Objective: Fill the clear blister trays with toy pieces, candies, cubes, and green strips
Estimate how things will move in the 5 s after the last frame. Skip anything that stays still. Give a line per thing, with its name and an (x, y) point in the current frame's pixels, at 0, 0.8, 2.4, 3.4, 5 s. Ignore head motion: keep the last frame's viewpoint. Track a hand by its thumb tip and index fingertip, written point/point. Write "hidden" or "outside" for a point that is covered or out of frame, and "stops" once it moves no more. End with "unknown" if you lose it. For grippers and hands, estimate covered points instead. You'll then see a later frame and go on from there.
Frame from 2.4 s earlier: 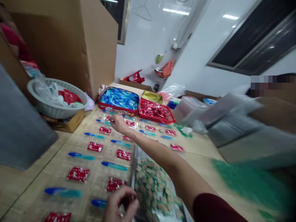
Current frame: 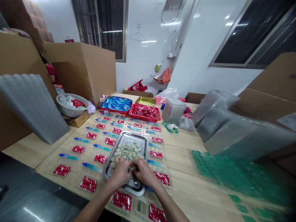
small stack of tan and green pieces: (132, 167) (132, 168) (131, 166) (107, 122) (110, 127)
left hand: (130, 171)/(133, 169) (130, 173)/(132, 168) (130, 169)/(132, 169) (100, 143)/(102, 143) unknown
right hand: (137, 171)/(131, 168) (138, 173)/(132, 170) (136, 167)/(130, 169) (106, 123)/(107, 123) (109, 127)/(110, 127)

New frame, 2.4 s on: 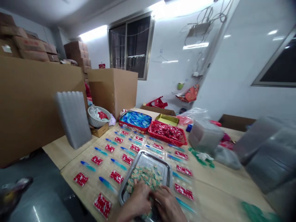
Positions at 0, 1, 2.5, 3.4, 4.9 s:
small stack of tan and green pieces: (151, 197) (127, 137) (128, 142) (126, 142) hidden
left hand: (149, 202)/(152, 202) (120, 159)/(121, 159) unknown
right hand: (157, 201)/(150, 203) (126, 138)/(127, 138) (127, 142)/(128, 142) (127, 143)/(126, 143) (154, 218)/(149, 215)

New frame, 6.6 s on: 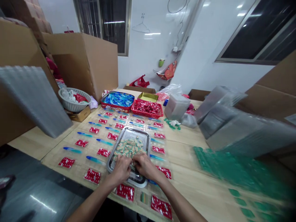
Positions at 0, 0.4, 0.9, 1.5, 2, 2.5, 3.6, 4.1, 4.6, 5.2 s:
small stack of tan and green pieces: (132, 163) (133, 165) (133, 166) (131, 166) (133, 167) (132, 165) (103, 129) (101, 132) stops
left hand: (128, 168)/(132, 167) (129, 168)/(133, 168) (129, 169)/(132, 169) (127, 171)/(130, 171) (127, 171)/(131, 170) (128, 170)/(131, 171) (121, 171)/(122, 165) unknown
right hand: (138, 165)/(134, 166) (139, 171)/(135, 168) (139, 171)/(133, 168) (137, 173)/(135, 170) (137, 172)/(135, 170) (138, 170)/(134, 171) (105, 132)/(105, 132) (104, 133)/(103, 133) (105, 133)/(103, 134) (142, 162)/(140, 163)

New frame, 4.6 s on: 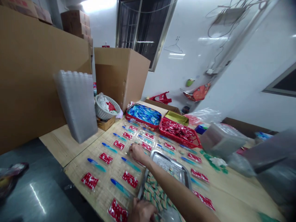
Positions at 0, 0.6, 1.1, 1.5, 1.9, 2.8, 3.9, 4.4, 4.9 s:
right hand: (132, 152)/(130, 153) (190, 220)/(185, 219) outside outside outside outside outside outside outside

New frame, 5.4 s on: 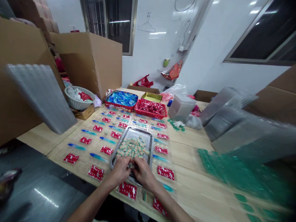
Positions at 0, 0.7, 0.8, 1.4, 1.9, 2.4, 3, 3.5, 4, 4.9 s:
small stack of tan and green pieces: (131, 165) (132, 165) (132, 165) (132, 166) (132, 165) (132, 154) (94, 143) (92, 146) (95, 146) (96, 146)
left hand: (127, 169)/(132, 167) (128, 170)/(133, 165) (127, 171)/(133, 166) (127, 171)/(133, 169) (127, 171)/(134, 157) (127, 172)/(129, 165) (128, 181)/(128, 172) (130, 180)/(128, 173) (127, 179)/(128, 171) (123, 162)/(126, 161)
right hand: (136, 171)/(132, 169) (137, 171)/(134, 168) (137, 172)/(134, 168) (138, 174)/(136, 170) (134, 169)/(132, 173) (133, 154)/(133, 156) (98, 144)/(96, 144) (97, 146)/(96, 147) (97, 146)/(98, 146) (141, 159)/(140, 162)

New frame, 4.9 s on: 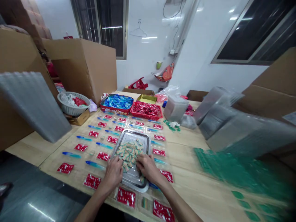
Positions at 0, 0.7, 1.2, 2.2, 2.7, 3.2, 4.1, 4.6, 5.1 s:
small stack of tan and green pieces: hidden hidden (131, 162) (134, 173) (134, 173) (134, 175) (135, 169) (81, 168) (78, 175)
handful of tan and green pieces: hidden hidden hidden hidden hidden hidden (128, 173) (103, 192) (99, 194)
left hand: (120, 167)/(124, 166) (123, 165)/(127, 167) (133, 161)/(132, 167) (130, 179)/(133, 180) (129, 180)/(134, 174) (131, 178)/(134, 176) (130, 177)/(130, 170) (107, 194)/(105, 192) (103, 194)/(103, 191)
right hand: (139, 162)/(137, 166) (134, 164)/(132, 166) (132, 163)/(134, 163) (140, 173)/(136, 173) (140, 180)/(137, 178) (140, 179)/(135, 178) (137, 169)/(136, 169) (81, 171)/(80, 171) (80, 174)/(78, 175)

